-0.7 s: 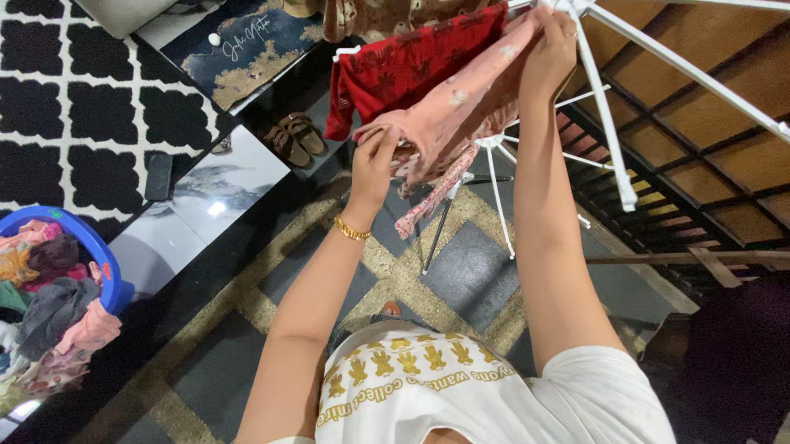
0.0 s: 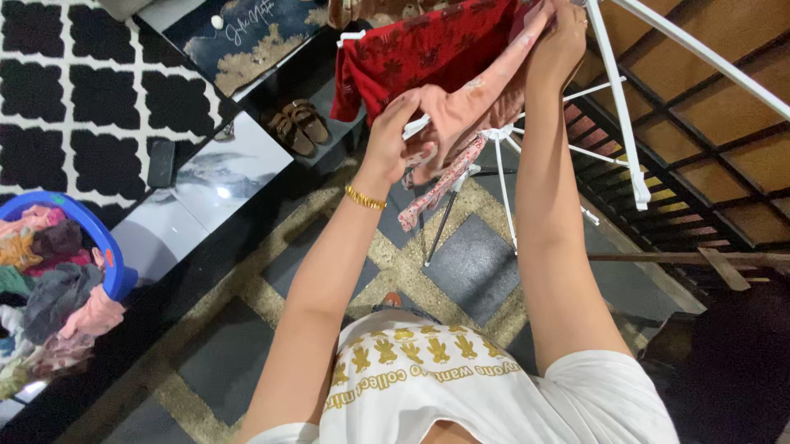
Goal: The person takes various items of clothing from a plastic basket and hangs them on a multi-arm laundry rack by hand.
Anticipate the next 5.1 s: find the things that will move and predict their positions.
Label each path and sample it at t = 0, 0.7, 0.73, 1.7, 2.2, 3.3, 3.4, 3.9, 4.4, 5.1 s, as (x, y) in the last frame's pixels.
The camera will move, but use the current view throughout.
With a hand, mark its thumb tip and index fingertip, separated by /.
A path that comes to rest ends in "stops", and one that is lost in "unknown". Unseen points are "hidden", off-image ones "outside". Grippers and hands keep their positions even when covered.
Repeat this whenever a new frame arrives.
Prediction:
pink patterned garment: (475, 99) (467, 100) (464, 103) (442, 178) stops
light green floral garment: hidden hidden hidden hidden hidden hidden hidden (6, 331) outside outside
left hand: (410, 98)/(422, 98) (409, 148)/(383, 128) (416, 148)/(388, 125) (296, 210)/(290, 200) (132, 338)/(123, 332) outside outside outside (27, 337)/outside outside
right hand: (553, 14)/outside (516, 59)/(543, 19) (499, 71)/(532, 33) (374, 157)/(392, 123) (165, 273)/(136, 258) (144, 327)/(137, 325) (153, 325)/(147, 320) (17, 340)/(19, 334) outside outside

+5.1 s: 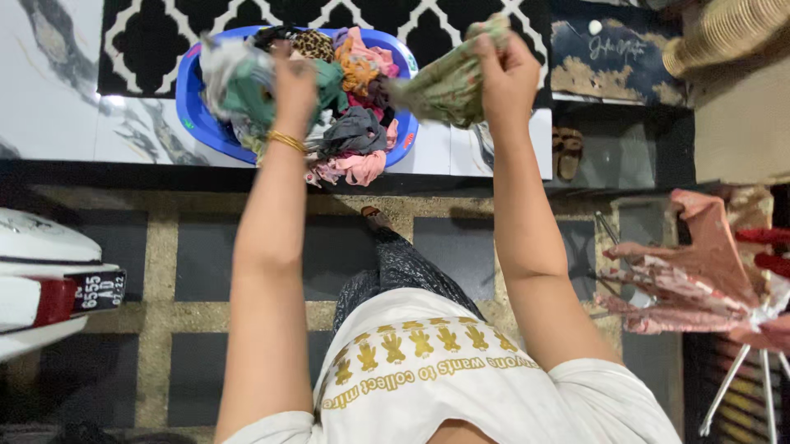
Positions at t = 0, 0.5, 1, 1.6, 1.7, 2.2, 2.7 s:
light green floral garment: (454, 84) (522, 135) (628, 225) (576, 313) (577, 335) (565, 347) (561, 291)
white garment with green trim: (237, 81) (216, 72) (216, 72) hidden hidden hidden hidden
left hand: (314, 66)/(284, 42) (451, 147)/(451, 143) (524, 197)/(509, 191) (563, 268)/(543, 270) (560, 301)/(552, 296) (542, 317)/(547, 317) (539, 262)/(538, 257)
right hand: (487, 35)/(481, 37) (590, 99)/(575, 104) (723, 265)/(716, 251) (623, 357)/(629, 348) (622, 372)/(630, 366) (603, 355)/(603, 357) (600, 311)/(600, 311)

